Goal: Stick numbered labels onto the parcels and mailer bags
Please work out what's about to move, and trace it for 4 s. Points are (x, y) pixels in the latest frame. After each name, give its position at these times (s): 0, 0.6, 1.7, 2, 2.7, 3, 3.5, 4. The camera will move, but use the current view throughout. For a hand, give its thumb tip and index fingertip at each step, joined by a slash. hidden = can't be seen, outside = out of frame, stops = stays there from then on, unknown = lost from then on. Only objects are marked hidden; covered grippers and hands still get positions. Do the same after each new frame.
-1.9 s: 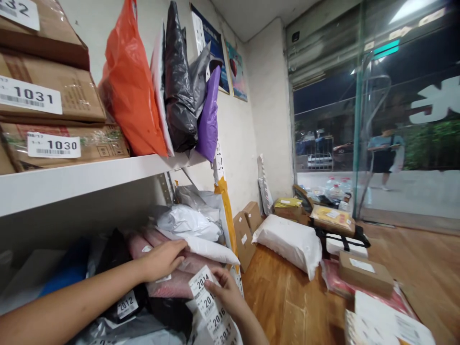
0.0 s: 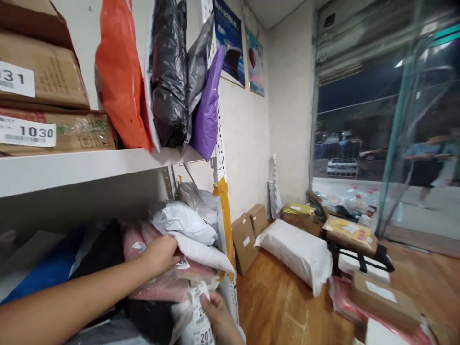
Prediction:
strip of numbered labels: (201, 316) (192, 275) (193, 255) (193, 248) (186, 258) (187, 252) (218, 260) (206, 244)
white label 2015: (199, 291) (191, 243) (187, 250) stops
white label 2016: hidden (192, 260) (188, 229) (187, 220) (178, 229) (182, 228) hidden hidden
left hand: (180, 253)/(179, 251) (189, 245)/(186, 244) (178, 234)/(188, 222) (173, 232)/(174, 237) (177, 222)/(176, 226) (175, 227)/(177, 229) (203, 223)/(204, 224) (195, 225)/(195, 223)
right hand: (201, 291)/(194, 293) (190, 243)/(195, 255) unknown

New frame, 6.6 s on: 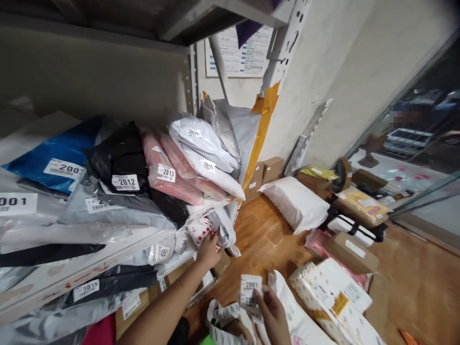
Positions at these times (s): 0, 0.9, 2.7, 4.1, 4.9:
strip of numbered labels: (250, 292) (188, 258) hidden (208, 257) (212, 268)
left hand: (217, 248)/(216, 231) (189, 239)/(189, 240) (185, 237)/(186, 237) (209, 227)/(206, 231) (205, 230)/(204, 229)
right hand: (255, 291)/(252, 289) (193, 241)/(194, 239) unknown

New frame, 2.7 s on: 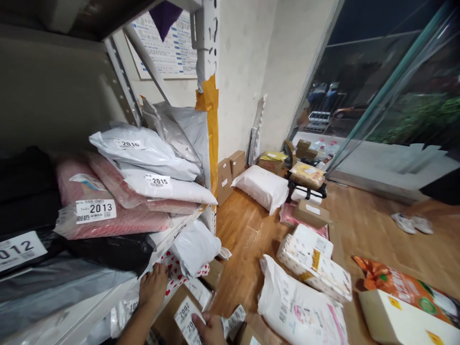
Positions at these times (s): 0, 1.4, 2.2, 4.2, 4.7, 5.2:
strip of numbered labels: hidden (194, 284) (201, 296) hidden hidden outside
left hand: (162, 272)/(164, 271) (187, 249)/(186, 253) (183, 254)/(183, 252) unknown

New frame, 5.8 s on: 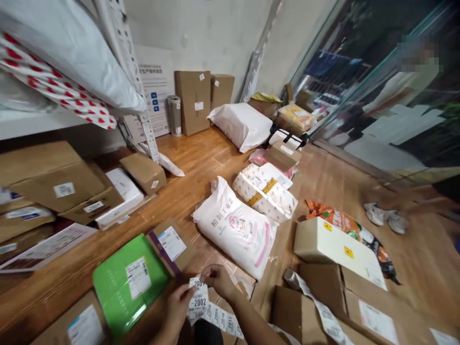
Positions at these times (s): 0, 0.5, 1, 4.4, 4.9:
strip of numbered labels: (201, 307) (186, 291) (197, 298) outside outside
brown cardboard box with printed text: (72, 326) (72, 326) (72, 326) (72, 326) outside
white label 2003: hidden (187, 301) hidden (60, 334) (86, 302)
left hand: (195, 282)/(196, 285) (187, 282)/(186, 289) (194, 302)/(191, 310) outside outside
right hand: (196, 281)/(201, 278) (189, 270)/(190, 272) (196, 260)/(197, 259) (66, 323)/(72, 321) (87, 297)/(90, 297)

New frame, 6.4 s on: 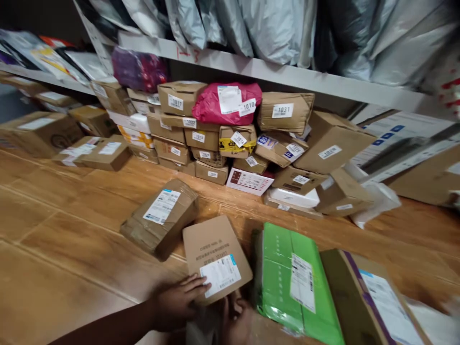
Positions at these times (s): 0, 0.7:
strip of numbered labels: (202, 337) (206, 313)
left hand: (184, 318)/(188, 321) (193, 282)/(197, 262)

